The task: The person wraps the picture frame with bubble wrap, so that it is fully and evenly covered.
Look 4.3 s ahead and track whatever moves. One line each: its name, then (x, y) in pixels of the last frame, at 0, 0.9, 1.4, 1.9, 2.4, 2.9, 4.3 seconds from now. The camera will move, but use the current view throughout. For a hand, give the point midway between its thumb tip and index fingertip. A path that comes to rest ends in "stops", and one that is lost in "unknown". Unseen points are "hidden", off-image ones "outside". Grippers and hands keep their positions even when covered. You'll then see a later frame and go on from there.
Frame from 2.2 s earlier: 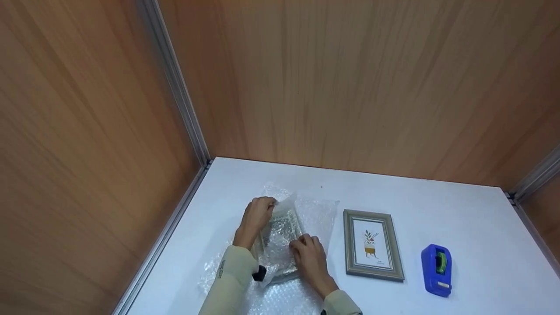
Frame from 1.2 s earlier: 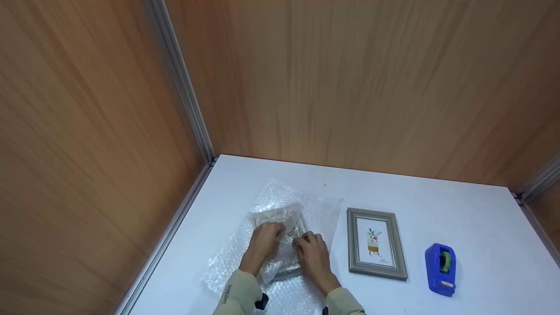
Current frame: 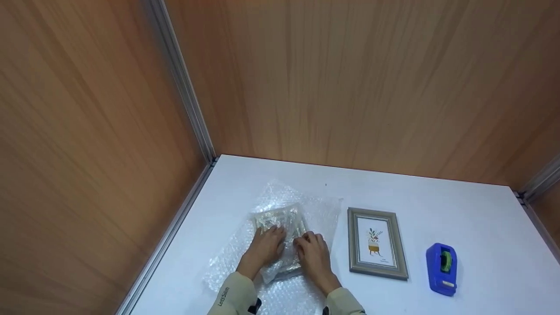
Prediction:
right hand: (291, 244) (294, 246) (307, 247) (330, 254) (361, 260) (387, 263) (442, 279)

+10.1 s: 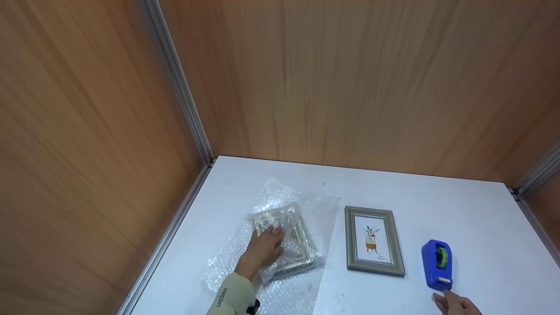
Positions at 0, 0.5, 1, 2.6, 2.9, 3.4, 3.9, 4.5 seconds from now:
strip of clear tape: hidden hidden hidden hidden (399, 274) (362, 256) (331, 244) (301, 237)

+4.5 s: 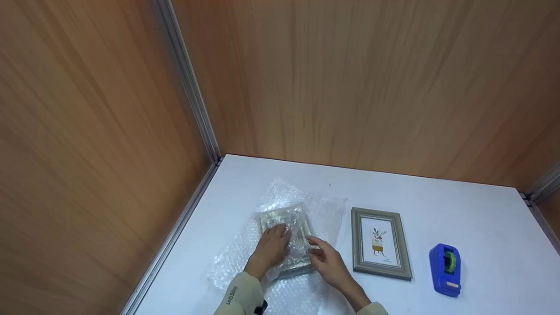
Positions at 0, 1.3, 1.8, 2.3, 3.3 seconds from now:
strip of clear tape: (307, 237) (289, 233) stops
left hand: (286, 239) (288, 227) (287, 231) (284, 229) (282, 229)
right hand: (304, 245) (291, 247) stops

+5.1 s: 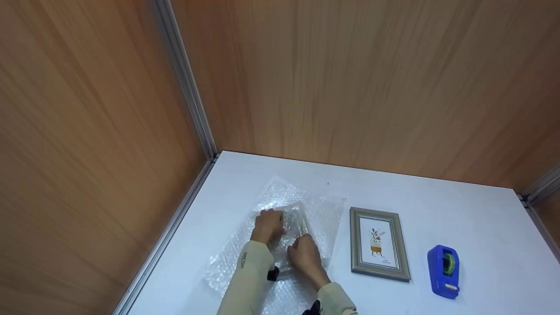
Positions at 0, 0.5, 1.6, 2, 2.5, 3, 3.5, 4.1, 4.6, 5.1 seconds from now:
left hand: (279, 228) (278, 226) (278, 229) (279, 229) (280, 228) (276, 226) (273, 223) (253, 222) (258, 237) (259, 237)
right hand: (290, 249) (286, 240) (285, 241) (286, 254) (290, 256) (289, 256) (292, 253) (304, 240) stops

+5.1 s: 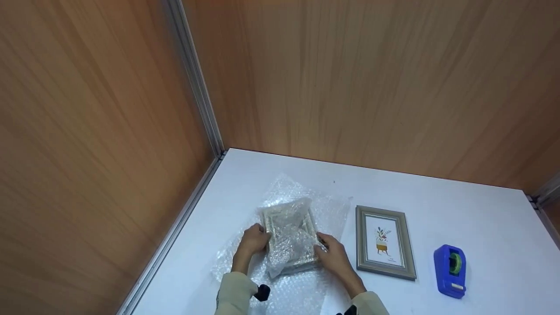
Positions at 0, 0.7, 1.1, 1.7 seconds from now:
bubble-wrapped picture frame: (291, 237) (297, 235) (306, 237) hidden
left hand: (264, 234) (270, 230) (279, 232) unknown
right hand: (312, 239) (319, 238) (328, 241) unknown

